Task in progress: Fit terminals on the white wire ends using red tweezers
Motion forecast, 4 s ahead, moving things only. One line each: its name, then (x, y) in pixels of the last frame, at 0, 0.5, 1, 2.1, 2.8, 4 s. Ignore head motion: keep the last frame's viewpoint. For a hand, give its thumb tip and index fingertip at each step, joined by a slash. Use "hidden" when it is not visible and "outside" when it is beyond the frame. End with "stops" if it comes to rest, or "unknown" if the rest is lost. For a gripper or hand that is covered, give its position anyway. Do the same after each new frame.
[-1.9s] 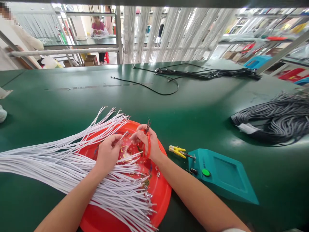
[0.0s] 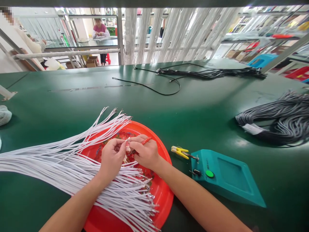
red-handled tweezers: (144, 142) (146, 142) (141, 144) (139, 147) (141, 146) (137, 148)
right hand: (134, 148)/(129, 150) (136, 134)/(140, 132) (130, 141)/(133, 139) (130, 143)/(133, 142) (130, 140)/(135, 136) (130, 142)/(130, 137)

